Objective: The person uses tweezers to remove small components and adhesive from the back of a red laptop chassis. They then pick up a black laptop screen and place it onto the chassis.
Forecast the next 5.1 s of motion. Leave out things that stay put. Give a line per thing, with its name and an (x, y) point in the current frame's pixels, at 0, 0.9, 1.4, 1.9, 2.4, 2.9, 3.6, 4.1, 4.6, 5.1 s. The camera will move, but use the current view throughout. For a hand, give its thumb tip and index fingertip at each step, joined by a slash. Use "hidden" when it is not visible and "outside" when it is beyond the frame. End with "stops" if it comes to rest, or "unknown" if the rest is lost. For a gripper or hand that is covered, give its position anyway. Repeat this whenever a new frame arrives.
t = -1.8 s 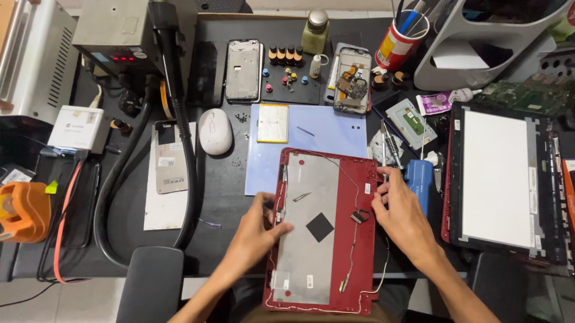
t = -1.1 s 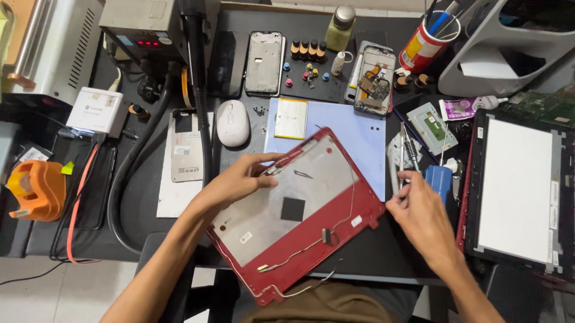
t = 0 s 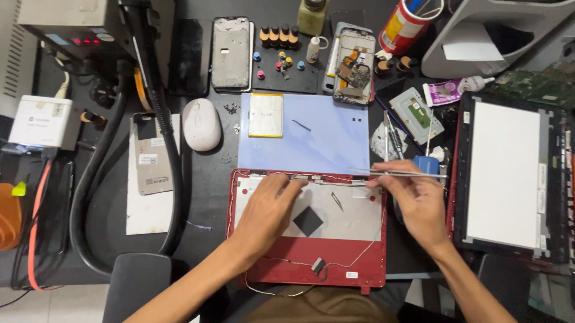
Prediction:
red laptop chassis lid: (307, 228) (316, 231) (314, 225) (313, 226) (316, 226) (318, 225) stops
curved metal tweezers: (400, 174) (366, 194) (364, 189) (365, 188) (365, 189) (367, 188) (368, 186) (362, 192) (369, 187) (368, 186)
left hand: (292, 200)/(302, 182) (307, 216)/(305, 183) (307, 211)/(303, 177) (306, 212)/(300, 179) (309, 215)/(304, 179) (312, 213)/(308, 177) (312, 209)/(307, 176) (309, 208)/(305, 180) (311, 207)/(309, 177) (315, 206)/(316, 176)
right hand: (384, 178)/(378, 168) (355, 198)/(354, 188) (355, 193)/(354, 183) (354, 192)/(353, 182) (355, 194)/(355, 185) (356, 192)/(356, 183) (357, 189)/(356, 181) (352, 198)/(351, 189) (359, 190)/(357, 180) (358, 189)/(358, 183)

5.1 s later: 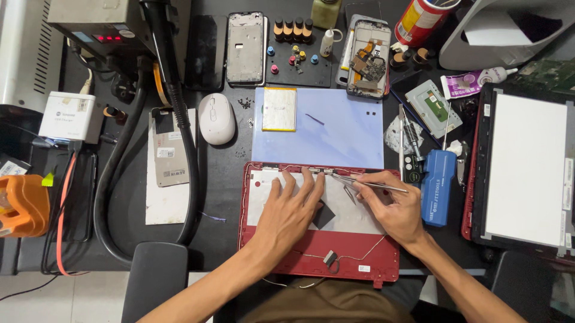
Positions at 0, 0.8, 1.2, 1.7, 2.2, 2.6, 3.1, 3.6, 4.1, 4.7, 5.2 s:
curved metal tweezers: (370, 184) (370, 181) (389, 182) (388, 182) (388, 177) (389, 176) (389, 174) (388, 173) (403, 180) stops
left hand: (316, 203)/(317, 172) (314, 202)/(322, 171) (336, 195)/(331, 170) (336, 200)/(330, 172) (334, 200)/(335, 173) (335, 198)/(336, 171) (336, 196)/(337, 168) (346, 197)/(339, 172) (345, 199)/(343, 169) stops
right hand: (360, 187)/(360, 180) (363, 185)/(361, 175) (378, 188)/(378, 177) (378, 187)/(376, 177) (378, 182)/(377, 175) (380, 180)/(378, 173) (379, 178)/(377, 169) (377, 179)/(377, 172) (393, 184)/(391, 174) stops

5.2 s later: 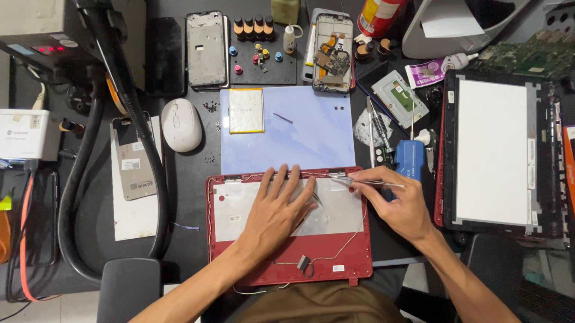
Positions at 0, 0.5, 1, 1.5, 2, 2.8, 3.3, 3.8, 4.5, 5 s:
left hand: (313, 205)/(311, 177) (313, 205)/(311, 178) (314, 204)/(310, 176) (314, 205)/(311, 176) (314, 206)/(313, 177) (322, 203)/(322, 177) (321, 204)/(322, 177) (320, 204)/(325, 177) (311, 202)/(313, 186) (307, 200)/(308, 189)

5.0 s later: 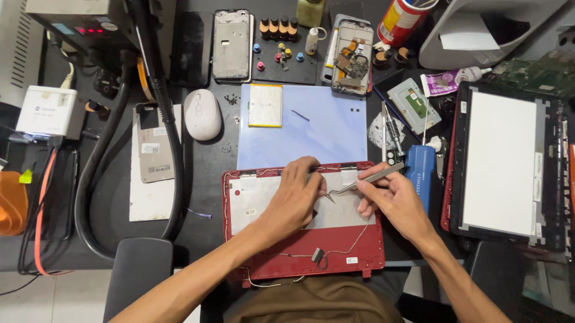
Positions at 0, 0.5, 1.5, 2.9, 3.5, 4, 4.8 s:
curved metal tweezers: (368, 179) (368, 181) (370, 183) (306, 54) (404, 150) (381, 186) (388, 184)
small thin metal piece: (329, 196) (329, 196) (329, 196) (275, 77) (270, 79) stops
left hand: (317, 194)/(320, 184) (307, 203)/(319, 184) (312, 202)/(318, 192) (317, 195)/(313, 175) (315, 198)/(319, 175) (318, 203)/(328, 177) (339, 199)/(341, 176)
right hand: (363, 185)/(361, 181) (362, 187)/(360, 181) (363, 189)/(361, 184) (296, 62)/(298, 57) (387, 156)/(388, 145) (374, 191)/(372, 178) (382, 189)/(379, 175)

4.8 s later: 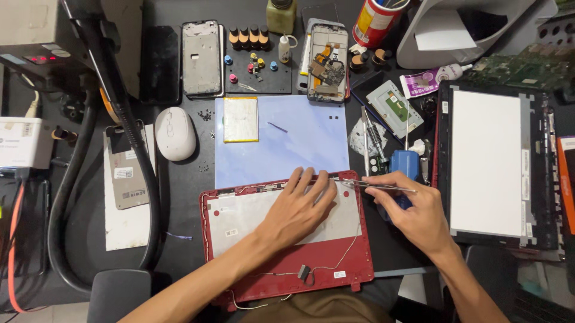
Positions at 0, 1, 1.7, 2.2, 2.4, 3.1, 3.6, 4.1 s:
red laptop chassis lid: (286, 237) (284, 236) (283, 235) (273, 239) stops
curved metal tweezers: (377, 186) (381, 184) (377, 181) (379, 181) (376, 181) (374, 179) (373, 178) (391, 176)
left hand: (329, 204)/(329, 181) (321, 207)/(333, 181) (326, 208)/(338, 181) (312, 208)/(325, 178) (313, 208)/(325, 176) (317, 205)/(326, 174) (320, 204)/(330, 167) (316, 201)/(331, 171)
right hand: (372, 192)/(367, 178) (373, 189)/(370, 181) (372, 187)/(368, 174) (369, 186)/(368, 175) (366, 186)/(366, 177) (362, 182)/(362, 175) (358, 181)/(360, 175) (377, 179)/(380, 170)

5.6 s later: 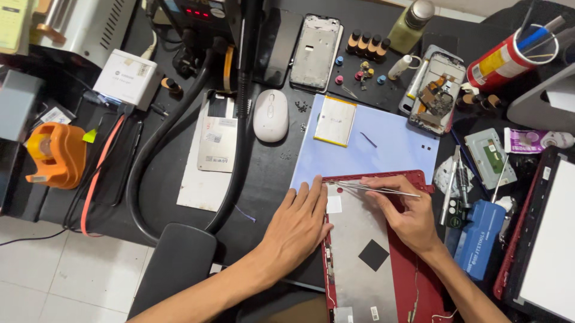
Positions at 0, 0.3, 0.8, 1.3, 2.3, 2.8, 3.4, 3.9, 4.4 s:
left hand: (330, 225)/(322, 185) (327, 226)/(320, 186) (328, 227)/(320, 186) (328, 226)/(320, 185) (327, 223)/(318, 184) (329, 220)/(321, 179) (331, 214)/(325, 180) stops
right hand: (373, 194)/(370, 183) (372, 194)/(370, 184) (370, 195)/(368, 185) (368, 196)/(367, 187) (364, 186)/(364, 178) (362, 189)/(362, 182) (369, 193)/(369, 183) stops

